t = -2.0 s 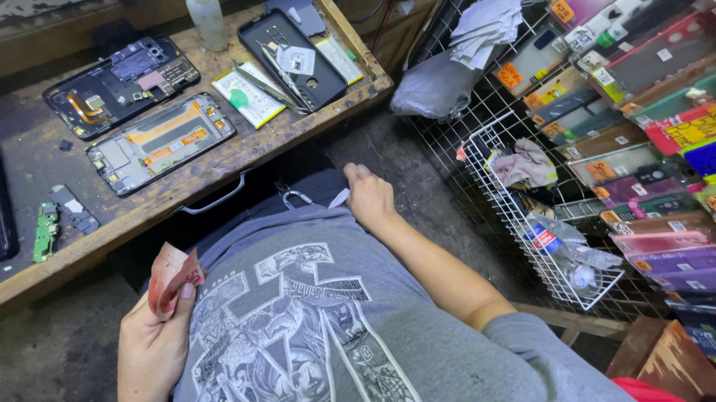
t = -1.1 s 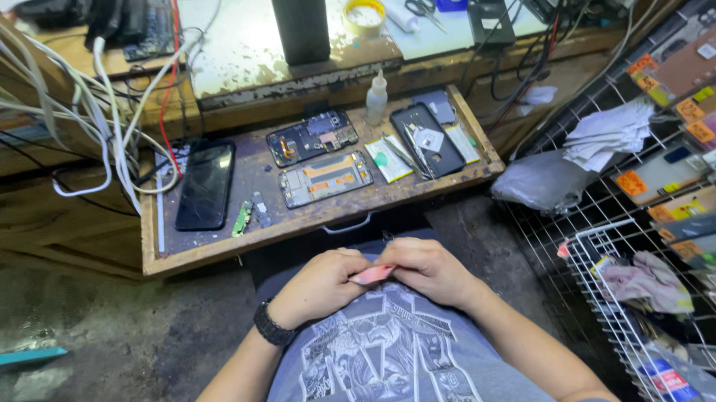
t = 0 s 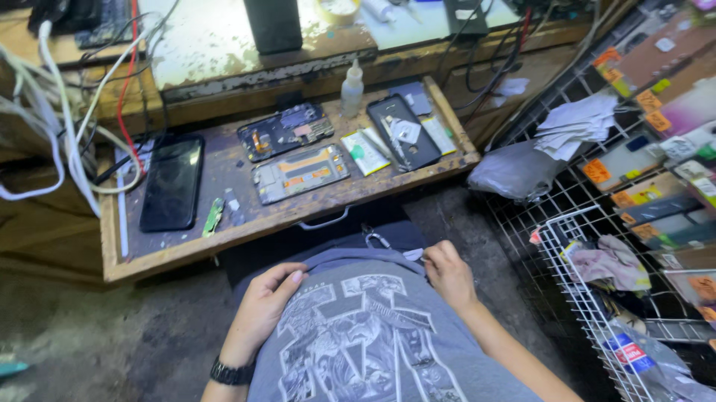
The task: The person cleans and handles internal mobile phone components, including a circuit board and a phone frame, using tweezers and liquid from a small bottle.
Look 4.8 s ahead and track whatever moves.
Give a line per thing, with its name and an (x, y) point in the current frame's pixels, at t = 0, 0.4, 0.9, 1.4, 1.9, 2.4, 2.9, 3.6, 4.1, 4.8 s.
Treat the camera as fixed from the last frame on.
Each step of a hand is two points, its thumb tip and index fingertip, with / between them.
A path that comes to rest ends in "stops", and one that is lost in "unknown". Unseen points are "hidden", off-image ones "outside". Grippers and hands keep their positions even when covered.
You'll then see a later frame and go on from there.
left hand: (300, 277)/(309, 272) (294, 281)/(302, 274) (299, 281)/(305, 277) (295, 280)/(302, 276) (297, 282)/(302, 281) (296, 284)/(303, 284) (295, 282)/(302, 281) (265, 267)/(260, 248) (275, 285)/(271, 262) (262, 212)/(248, 184)
right hand: (426, 262)/(425, 256) (425, 259)/(430, 255) (416, 262)/(423, 253) (421, 261)/(416, 257) (417, 257)/(419, 237) (422, 260)/(425, 244) (421, 258)/(419, 246) (391, 270)/(378, 255) unknown

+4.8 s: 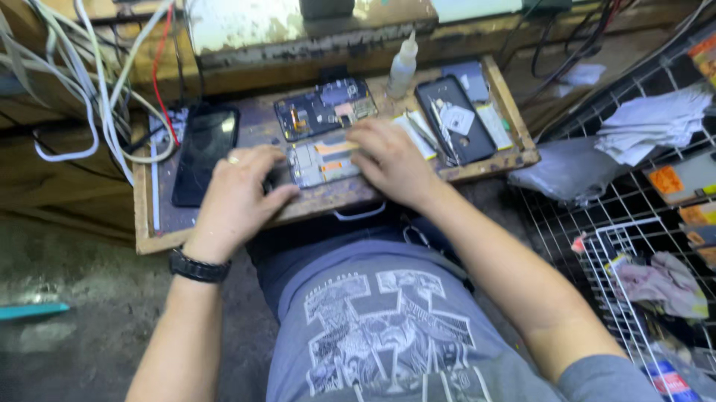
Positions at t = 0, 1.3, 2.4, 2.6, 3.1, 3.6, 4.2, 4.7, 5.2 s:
small green circuit board: (249, 195) (249, 195) (251, 183) (244, 184) (263, 184) (322, 181) (335, 193) (341, 179) (346, 166)
dark metal tweezers: (424, 135) (424, 135) (424, 135) (424, 135) (424, 135) (424, 135) (424, 135) (398, 106) (385, 134)
left hand: (293, 189)/(280, 158) (168, 146)/(247, 133) (251, 195)/(240, 187) (245, 190)/(240, 190) (255, 181)/(260, 179) (314, 191)/(316, 179) (333, 204)/(330, 198) (332, 186)/(328, 184) (341, 169)/(336, 158)
right hand: (358, 156)/(352, 139) (383, 139)/(375, 134) (379, 142)/(377, 135) (380, 143)/(380, 135) (367, 154)/(364, 142) (341, 178)/(333, 163) (423, 132)/(423, 131) (389, 116)/(395, 110) (381, 151)/(387, 133)

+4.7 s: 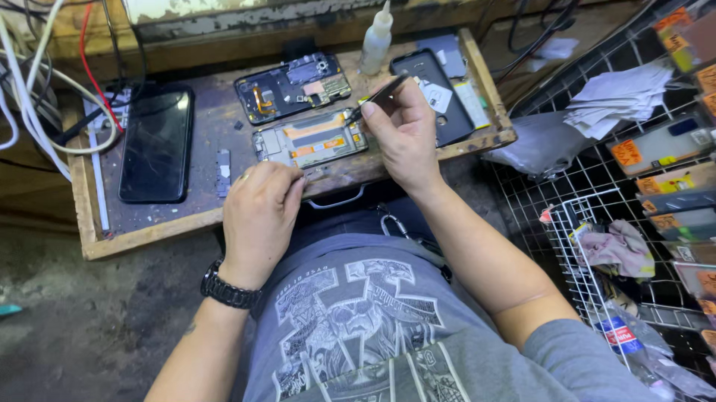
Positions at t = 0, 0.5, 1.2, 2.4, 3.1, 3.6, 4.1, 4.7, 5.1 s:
small green circuit board: (313, 165) (315, 140) (328, 140) (329, 142) (336, 128) (357, 141) stops
dark metal tweezers: (377, 98) (359, 118) (368, 135) (362, 133) (407, 96) (404, 135) (405, 139) stops
left hand: (304, 182)/(299, 180) (314, 162)/(307, 150) (328, 158)/(318, 147) (332, 153)/(323, 146) (334, 154)/(328, 145) (348, 161)/(348, 148) (347, 161)/(348, 148) stops
right hand: (366, 106)/(373, 98) (358, 143)/(364, 123) (370, 155)/(371, 131) (359, 156)/(363, 122) (400, 122)/(413, 103) (405, 152)/(416, 136) (400, 157)/(414, 138) (397, 160)/(408, 140) (395, 159)/(405, 138)

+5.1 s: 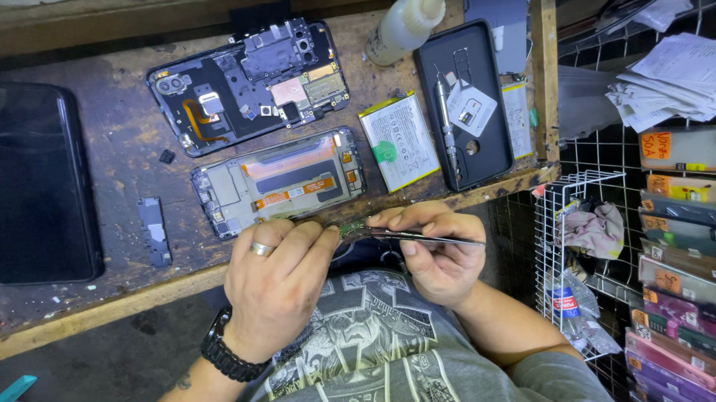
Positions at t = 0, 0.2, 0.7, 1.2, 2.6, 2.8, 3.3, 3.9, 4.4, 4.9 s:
dark metal tweezers: (423, 237) (418, 249) (420, 248) (429, 216) (422, 250) (422, 251) (419, 233) (422, 239) (418, 252) (408, 265)
left hand: (327, 255)/(334, 229) (327, 256)/(334, 226) (326, 257)/(333, 227) (327, 256)/(335, 228) (327, 255)/(334, 230) (327, 256)/(334, 229) (328, 255)/(335, 229) (330, 255)/(336, 229) (342, 250)/(332, 238) (340, 251)/(331, 240)
right hand: (404, 247)/(426, 230) (401, 252)/(424, 237) (401, 250)/(422, 235) (419, 230)/(441, 208) (405, 255)/(428, 239) (404, 257)/(427, 241) (410, 245)/(428, 224) (416, 247)/(434, 227) (409, 262)/(426, 243) (399, 269)/(419, 254)

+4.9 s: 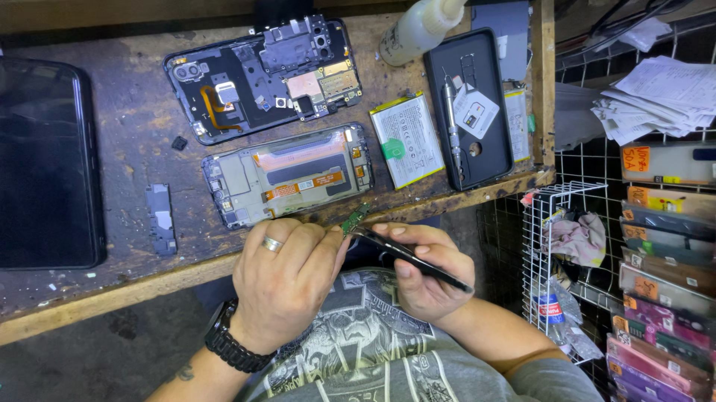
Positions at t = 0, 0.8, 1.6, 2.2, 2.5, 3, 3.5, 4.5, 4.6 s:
dark metal tweezers: (412, 260) (407, 276) (395, 284) (441, 246) (424, 238) (417, 236) (420, 236) (473, 206) (481, 190)
left hand: (346, 244)/(338, 232) (344, 247)/(338, 231) (342, 245)/(337, 229) (343, 241)/(338, 224) (344, 243)/(337, 227) (344, 244)/(335, 230) (348, 248)/(338, 230) (327, 235)/(326, 234) (325, 236)/(326, 237)
right hand: (402, 264)/(423, 249) (384, 273)/(410, 261) (375, 272)/(398, 266) (431, 250)/(449, 231) (421, 249)/(432, 230) (414, 246)/(422, 228) (415, 244)/(419, 230) (467, 220)/(479, 195) (461, 204)/(472, 179)

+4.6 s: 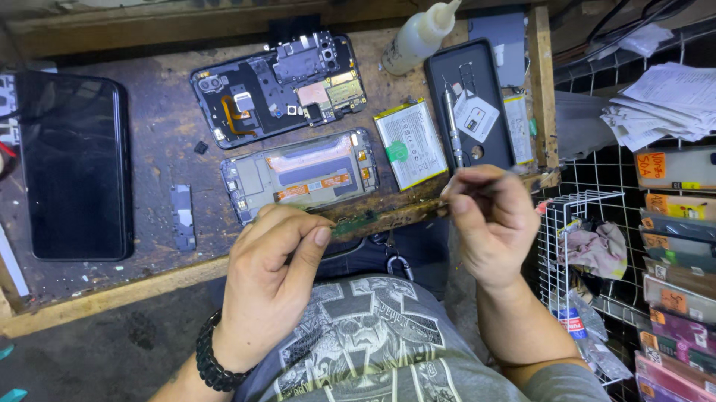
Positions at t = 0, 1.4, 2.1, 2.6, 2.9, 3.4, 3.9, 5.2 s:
small green circuit board: (352, 224) (389, 243) (357, 286) (196, 245) (237, 247) hidden hidden (232, 202)
dark metal tweezers: (479, 188) (400, 200) (403, 199) (401, 180) stops
small needle-tip squeeze bottle: (418, 39) (418, 39) (418, 39) (418, 39) (418, 39) hidden hidden (435, 24)
clear plastic bottle with red and blue label: (545, 300) (545, 300) (545, 300) (545, 300) (545, 300) (545, 300) outside outside
left hand: (322, 231)/(324, 232) (349, 252)/(352, 235) (324, 285)/(324, 264) (186, 252)/(167, 235) (288, 233)/(279, 215) unknown
right hand: (453, 198)/(462, 174) (386, 254)/(398, 219) (383, 277)/(399, 258) (432, 291)/(440, 277) (450, 307)/(459, 297) (553, 321)/(564, 324) (612, 384)/(626, 393) outside

